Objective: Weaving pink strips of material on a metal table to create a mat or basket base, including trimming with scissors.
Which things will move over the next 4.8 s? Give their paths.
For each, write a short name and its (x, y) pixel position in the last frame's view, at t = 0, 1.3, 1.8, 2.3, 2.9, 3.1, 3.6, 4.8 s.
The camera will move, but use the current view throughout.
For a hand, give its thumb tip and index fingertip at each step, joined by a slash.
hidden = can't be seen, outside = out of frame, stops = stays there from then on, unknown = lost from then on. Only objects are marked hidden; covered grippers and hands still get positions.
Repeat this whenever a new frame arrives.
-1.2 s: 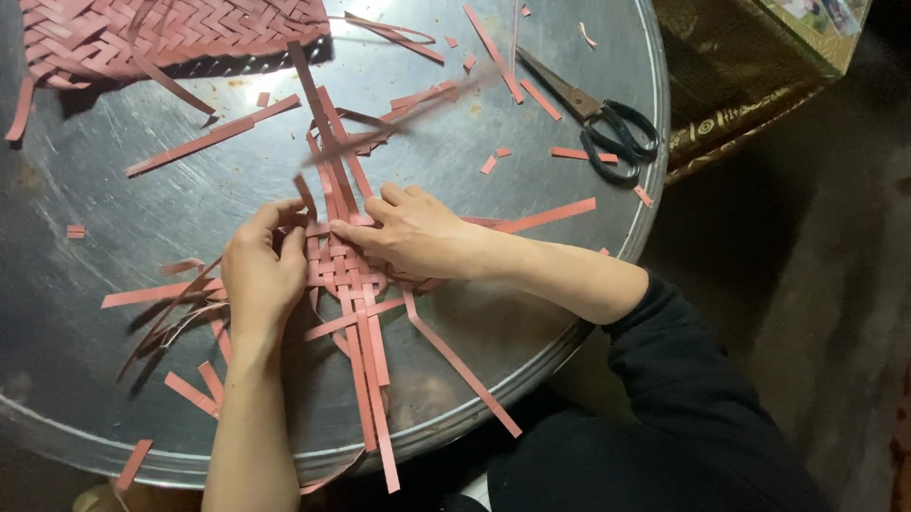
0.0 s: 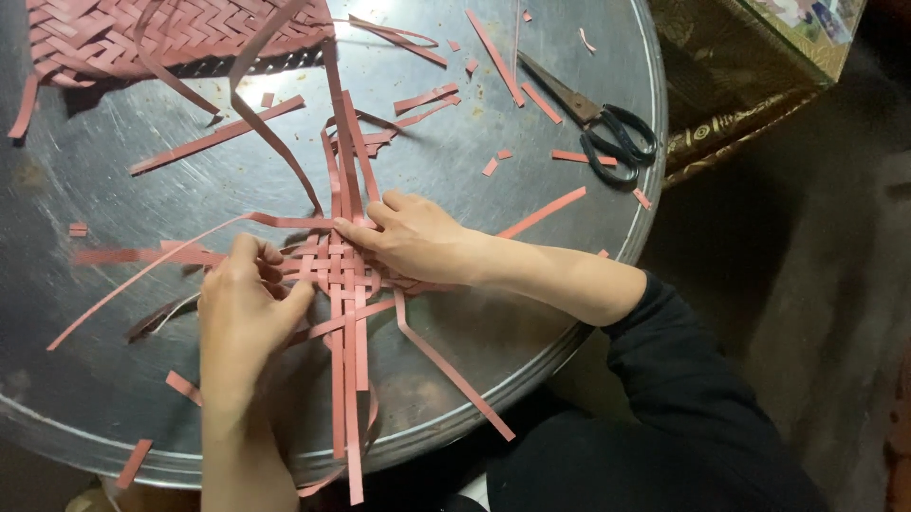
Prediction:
small pink woven base with loose strip ends: (339, 266) (341, 268) (368, 261) (384, 248) (398, 247) (386, 252) (359, 253) (345, 243)
long pink weaving strip: (253, 119) hidden (75, 226) (212, 216) (448, 200) (442, 174) (638, 157) (310, 115)
right hand: (374, 246)/(336, 224) (376, 248)/(338, 222) (406, 251)/(366, 214) (420, 245)/(408, 206) (632, 79)/(618, 80) (700, 38)/(697, 73) (749, 63)/(743, 85) (336, 146)/(319, 168)

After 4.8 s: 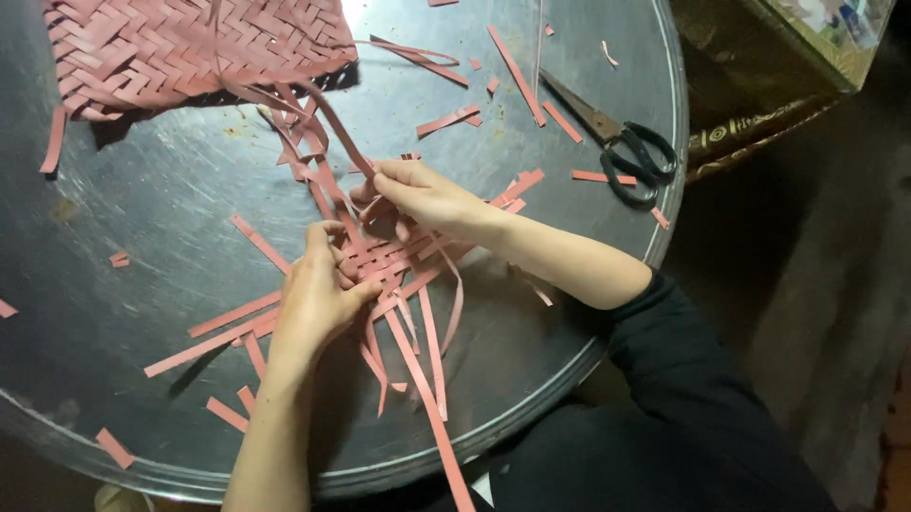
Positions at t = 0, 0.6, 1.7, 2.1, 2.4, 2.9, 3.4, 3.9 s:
long pink weaving strip: (349, 145) (334, 146) (310, 181) (311, 180) (311, 186) (312, 182) (310, 177) (318, 178)
left hand: (375, 291)/(338, 234) (382, 288)/(357, 242) (375, 289)/(356, 231) (377, 289)/(346, 233) (372, 293)/(334, 220) (367, 289)/(376, 233) (376, 275)/(377, 227) (395, 262)/(391, 216)
right hand: (374, 176)/(356, 196) (367, 177)/(344, 187) (404, 227)/(398, 229) (401, 230)/(394, 228) (391, 217)/(387, 217) (419, 242)/(407, 238) (418, 242)/(409, 240) (413, 238)/(416, 245)

